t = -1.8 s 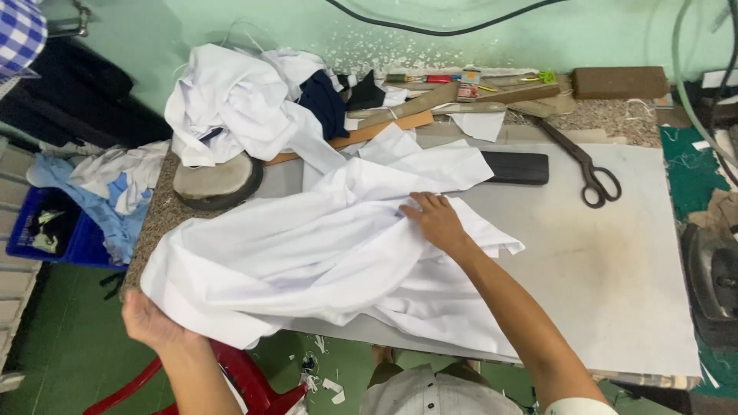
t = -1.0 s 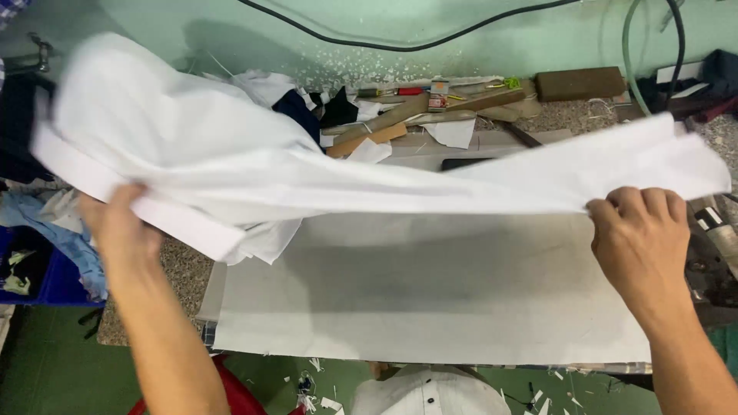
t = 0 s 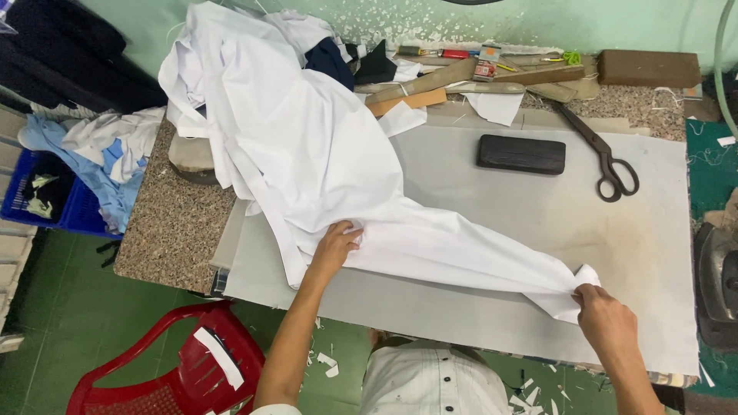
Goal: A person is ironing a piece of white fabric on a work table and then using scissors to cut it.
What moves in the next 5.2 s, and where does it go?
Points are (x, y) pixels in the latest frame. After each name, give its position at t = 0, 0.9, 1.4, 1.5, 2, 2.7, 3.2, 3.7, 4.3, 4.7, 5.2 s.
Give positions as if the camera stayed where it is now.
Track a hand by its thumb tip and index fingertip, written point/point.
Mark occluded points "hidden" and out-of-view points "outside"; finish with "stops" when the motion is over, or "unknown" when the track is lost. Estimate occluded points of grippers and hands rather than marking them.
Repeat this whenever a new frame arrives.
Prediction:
white long-sleeved shirt: (329, 184) (311, 142) (321, 122) (329, 140) (328, 164) (390, 163) (374, 186) (330, 168) (403, 159) (399, 171) (414, 178)
steam iron with hose: (720, 286) (720, 286) (720, 286) (720, 286) (720, 286) outside outside (632, 241) (653, 235) (660, 213) (665, 210)
left hand: (356, 244)/(362, 232) (259, 180)/(256, 178) (246, 167)/(250, 170) (288, 215)/(295, 213) (307, 270)/(313, 263) (480, 300)/(493, 286) (566, 283)/(549, 249) (359, 291)/(343, 276) (541, 272)/(550, 258) (578, 299)/(565, 267) (602, 324)/(585, 290)
right hand: (582, 297)/(583, 296) (565, 245)/(562, 244) (617, 232)/(617, 231) (595, 269)/(594, 268) (549, 332)/(552, 326) outside outside (627, 241)/(638, 233) (654, 246)/(652, 226) (671, 253)/(674, 213) (685, 236)/(676, 214)

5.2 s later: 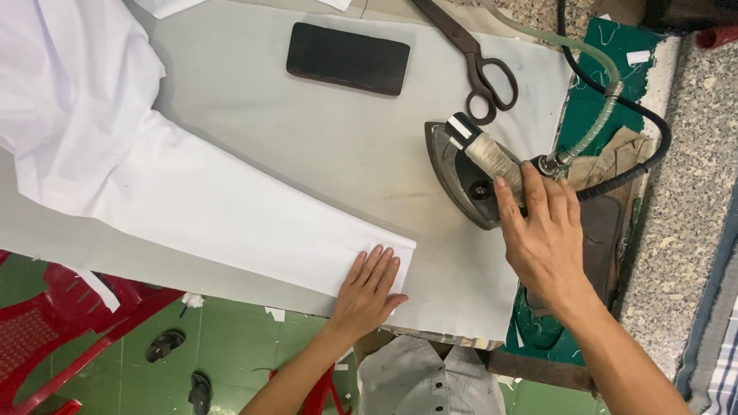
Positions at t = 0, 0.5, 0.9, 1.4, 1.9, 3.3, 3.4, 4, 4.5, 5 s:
white long-sleeved shirt: (92, 104) (102, 100) (108, 96) (108, 95) (102, 97) (99, 116) stops
steam iron with hose: (482, 173) (478, 157) (478, 157) (478, 157) (478, 157) (475, 221) (482, 233) (492, 273) (488, 271) (477, 261)
left hand: (412, 296)/(400, 258) (402, 270)/(399, 255) (407, 273)/(395, 264) (407, 278)/(403, 261) (416, 284)/(399, 244) (424, 290)/(412, 244) (425, 288)/(413, 243) (426, 287)/(413, 241) (424, 283)/(413, 240) (405, 273)/(392, 232)
right hand: (508, 207)/(498, 179) (476, 209)/(458, 192) (426, 261)/(418, 255) (408, 264)/(414, 254) (412, 274)/(417, 258) (474, 240)/(483, 216) (481, 257)/(479, 213) (472, 299)/(485, 260) (466, 296)/(476, 257) (463, 291)/(466, 252)

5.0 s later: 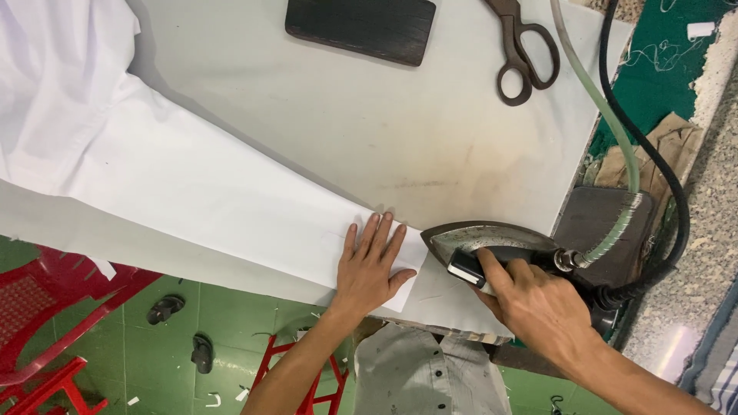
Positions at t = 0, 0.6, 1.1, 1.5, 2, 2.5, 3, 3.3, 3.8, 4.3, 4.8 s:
steam iron with hose: (498, 263) (482, 249) (472, 240) (464, 236) (468, 236) (438, 222) (439, 223) (419, 214) (410, 209) (388, 197) (380, 194)
left hand: (417, 269)/(404, 224) (390, 248)/(374, 206) (387, 250)/(373, 207) (357, 237)/(346, 197) (356, 237)/(346, 195) (338, 220)/(324, 180) (321, 217)/(307, 176) (320, 215)/(307, 176) (290, 202)/(273, 160) (282, 195)/(268, 152) (257, 185)/(239, 140)
right hand: (479, 291)/(485, 251) (462, 277)/(464, 237) (446, 268)/(450, 229) (426, 274)/(434, 234) (482, 291)/(463, 244) (385, 246)/(403, 209) (389, 255)/(400, 206) (361, 233)/(384, 198) (350, 234)/(368, 190) (335, 208)/(348, 177) (313, 211)/(329, 172)

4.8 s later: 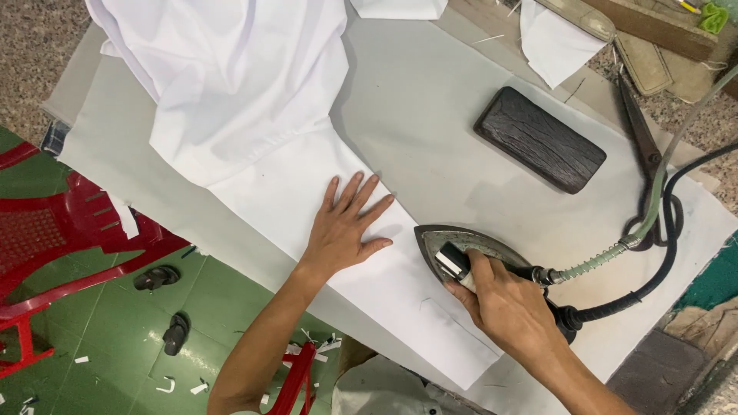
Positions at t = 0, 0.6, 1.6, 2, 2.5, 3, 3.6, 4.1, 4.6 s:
steam iron with hose: (482, 274) (460, 253) (460, 249) (466, 260) (538, 339) (539, 344) (504, 298) (506, 303) (511, 301)
left hand: (394, 239)/(393, 195) (383, 216)/(379, 173) (364, 217)/(356, 173) (404, 262)/(397, 219) (436, 281)/(443, 245) (438, 283)/(442, 247) (418, 267)/(413, 227) (335, 208)/(315, 171) (339, 195)/(318, 167)
right hand: (452, 286)/(472, 255) (427, 255)/(456, 236) (428, 253)/(454, 235) (439, 265)/(461, 261) (519, 357)/(540, 350) (519, 357)/(548, 342) (470, 305)/(505, 297) (525, 356)/(520, 330) (421, 182)/(425, 174)

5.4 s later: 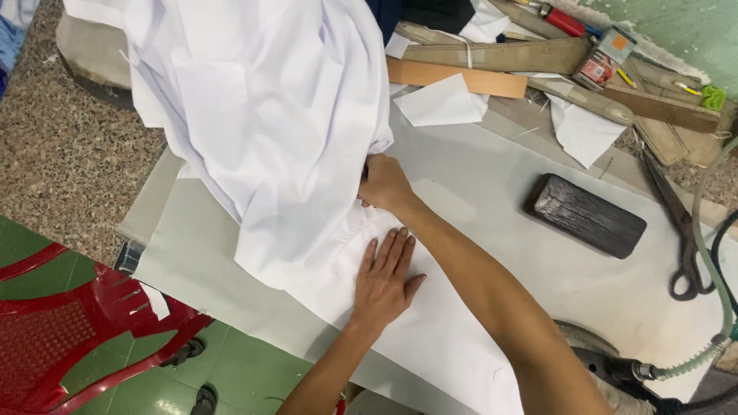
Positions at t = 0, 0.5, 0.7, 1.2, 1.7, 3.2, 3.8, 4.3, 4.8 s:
white long-sleeved shirt: (306, 179) (321, 195) stops
steam iron with hose: (594, 363) (576, 366) (565, 359) (575, 370) (545, 347) (512, 317) (507, 313) (495, 302) (490, 295)
left hand: (425, 274)/(413, 238) (444, 289)/(432, 257) (482, 321)/(480, 289) (475, 327)/(476, 290) (476, 323)/(477, 287) (444, 291)/(442, 256) (423, 278)/(420, 243) (423, 274)/(422, 239) (418, 273)/(415, 237)
right hand: (348, 185)/(359, 187) (561, 387)/(561, 339) (568, 393)/(575, 351) (565, 392)/(579, 357) (530, 361)/(548, 329) (492, 325)/(514, 299) (561, 379)/(544, 350) (480, 312)/(494, 278) (474, 306)/(484, 271)

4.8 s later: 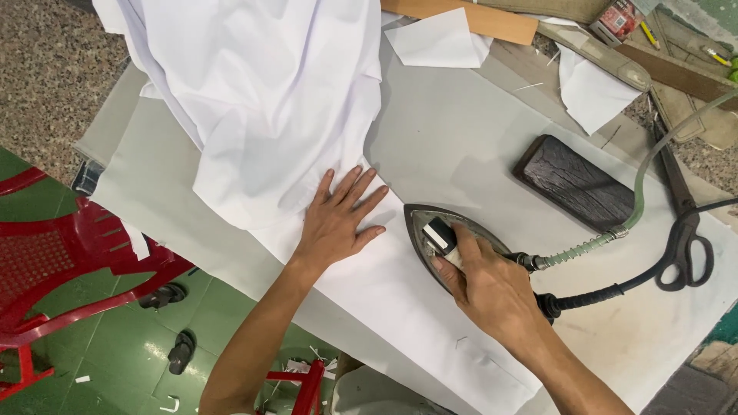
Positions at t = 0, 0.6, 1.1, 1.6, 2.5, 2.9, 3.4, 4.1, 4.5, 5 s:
steam iron with hose: (461, 259) (457, 255) (438, 223) (428, 221) (439, 231) (432, 229) (434, 243) (490, 322) (473, 287) (433, 234)
black rectangular weight block: (574, 184) (574, 184) (574, 184) (574, 184) (571, 198) (552, 257) (543, 402) (541, 389) stops
left hand: (388, 227)/(389, 188) (391, 224)/(390, 184) (389, 224)/(377, 168) (327, 248)/(306, 216) (586, 265)/(590, 221) (573, 291)/(579, 252) outside/(533, 412) (396, 222)/(392, 188) (395, 222)/(393, 187) (389, 219)/(382, 179)
right hand: (437, 261)/(455, 229) (427, 258)/(454, 231) (411, 220)/(442, 213) (401, 205)/(429, 201) (400, 215)/(423, 209) (398, 212)/(419, 205) (401, 217)/(431, 215) (470, 317)/(487, 287) (449, 276)/(477, 273) (406, 220)/(438, 218)

